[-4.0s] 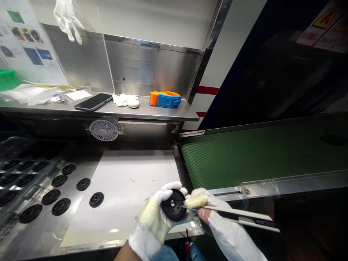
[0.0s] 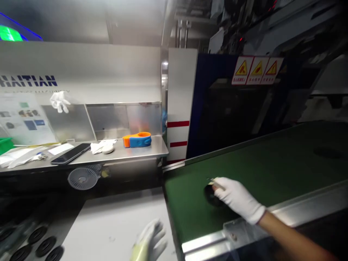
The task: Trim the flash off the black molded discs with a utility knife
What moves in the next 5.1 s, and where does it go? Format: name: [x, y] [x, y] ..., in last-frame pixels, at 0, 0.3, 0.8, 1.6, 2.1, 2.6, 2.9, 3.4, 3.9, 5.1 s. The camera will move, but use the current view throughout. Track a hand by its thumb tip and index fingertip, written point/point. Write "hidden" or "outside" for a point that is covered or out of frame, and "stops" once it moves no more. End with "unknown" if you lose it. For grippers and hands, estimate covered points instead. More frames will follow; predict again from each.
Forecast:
utility knife: [217, 185] [155, 237] outside [130, 260] outside outside [122, 259] outside outside outside
black molded disc: [214, 194] [133, 257] outside outside outside outside outside outside outside outside
left hand: [158, 221]/[160, 213] [141, 229]/[150, 227] [123, 238]/[128, 225] [114, 237]/[115, 236] [112, 238]/[112, 238] [108, 234]/[106, 228] [107, 236]/[111, 227] [107, 234]/[115, 221] [107, 234]/[109, 226] [110, 239]/[117, 228]
right hand: [215, 185]/[214, 190] [151, 241]/[150, 233] outside outside outside outside outside outside outside outside

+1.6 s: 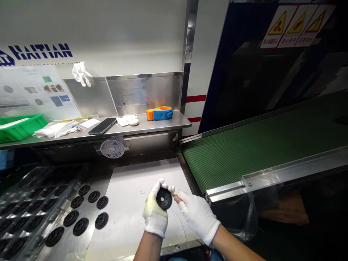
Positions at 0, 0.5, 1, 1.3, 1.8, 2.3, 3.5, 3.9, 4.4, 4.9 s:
utility knife: [175, 195] [170, 203] [165, 202] [168, 195] [165, 198] [164, 200] [172, 198] [172, 201] [170, 204] [169, 207]
black molded disc: [164, 199] [162, 198] [159, 192] [158, 193] [158, 191] [158, 192] [162, 194] stops
left hand: [161, 181]/[161, 181] [158, 182]/[158, 182] [154, 180]/[152, 177] [155, 181]/[155, 176] [154, 180]/[156, 173] [153, 181]/[152, 176] [157, 183]/[160, 177] [159, 182]/[160, 174] [159, 182]/[159, 178] [159, 181]/[159, 181]
right hand: [177, 195]/[176, 200] [172, 202]/[173, 211] [166, 202]/[167, 211] [169, 195]/[167, 199] [166, 198]/[165, 205] [166, 200]/[165, 206] [173, 199]/[172, 206] [173, 201]/[172, 208] [173, 205]/[172, 213] [172, 207]/[171, 215]

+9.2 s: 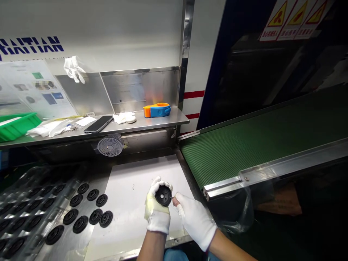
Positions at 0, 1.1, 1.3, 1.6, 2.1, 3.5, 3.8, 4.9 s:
utility knife: [173, 198] hidden hidden [168, 197] [164, 199] [166, 197] [166, 197] [163, 221]
black molded disc: [163, 196] [163, 195] [160, 194] [159, 194] [156, 192] [156, 194] [157, 194] [156, 199]
left hand: [161, 183]/[158, 178] [159, 184]/[161, 176] [158, 180]/[157, 178] [155, 183]/[156, 176] [151, 182]/[152, 175] [154, 179]/[153, 178] [154, 183]/[157, 175] [154, 186]/[153, 183]

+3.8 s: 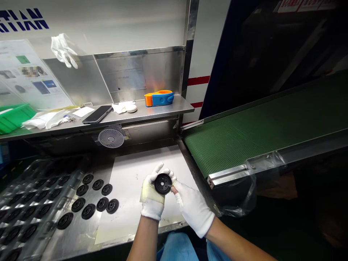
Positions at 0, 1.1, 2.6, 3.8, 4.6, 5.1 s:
utility knife: [172, 186] [170, 210] outside [296, 239] [283, 236] [283, 232]
black molded disc: [163, 183] [161, 188] [201, 249] outside outside [235, 260]
left hand: [159, 173]/[162, 165] [159, 176]/[158, 173] [186, 226]/[196, 211] [216, 232]/[234, 230] unknown
right hand: [174, 188]/[173, 194] [172, 207]/[176, 219] outside [250, 250]/outside [245, 251]/[252, 260] [246, 249]/[251, 257]

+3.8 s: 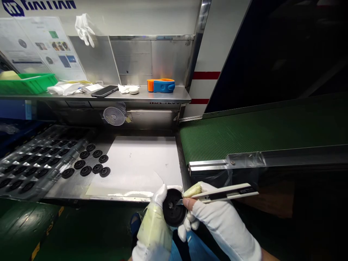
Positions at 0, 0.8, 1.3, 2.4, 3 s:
utility knife: [219, 195] [212, 193] [214, 192] [216, 187] [225, 201]
black molded disc: [174, 207] [174, 207] [173, 207] [174, 197] [176, 203]
right hand: [181, 195]/[187, 213] [178, 196]/[184, 207] [180, 195]/[186, 206] [195, 185]/[197, 190] [192, 197]/[196, 203]

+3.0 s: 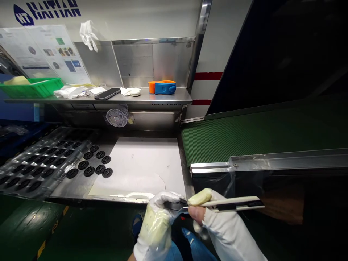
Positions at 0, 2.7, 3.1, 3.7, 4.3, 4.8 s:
utility knife: [224, 205] outside [220, 139] [167, 154] [160, 159] [165, 157]
black molded disc: [175, 206] hidden hidden [94, 153] stops
black molded disc: hidden outside [214, 148] [156, 155] [153, 153] [155, 155]
right hand: [190, 200]/[195, 207] outside [220, 139]/[221, 145] [170, 155]/[172, 163] [161, 159]/[161, 167] [166, 157]/[166, 164]

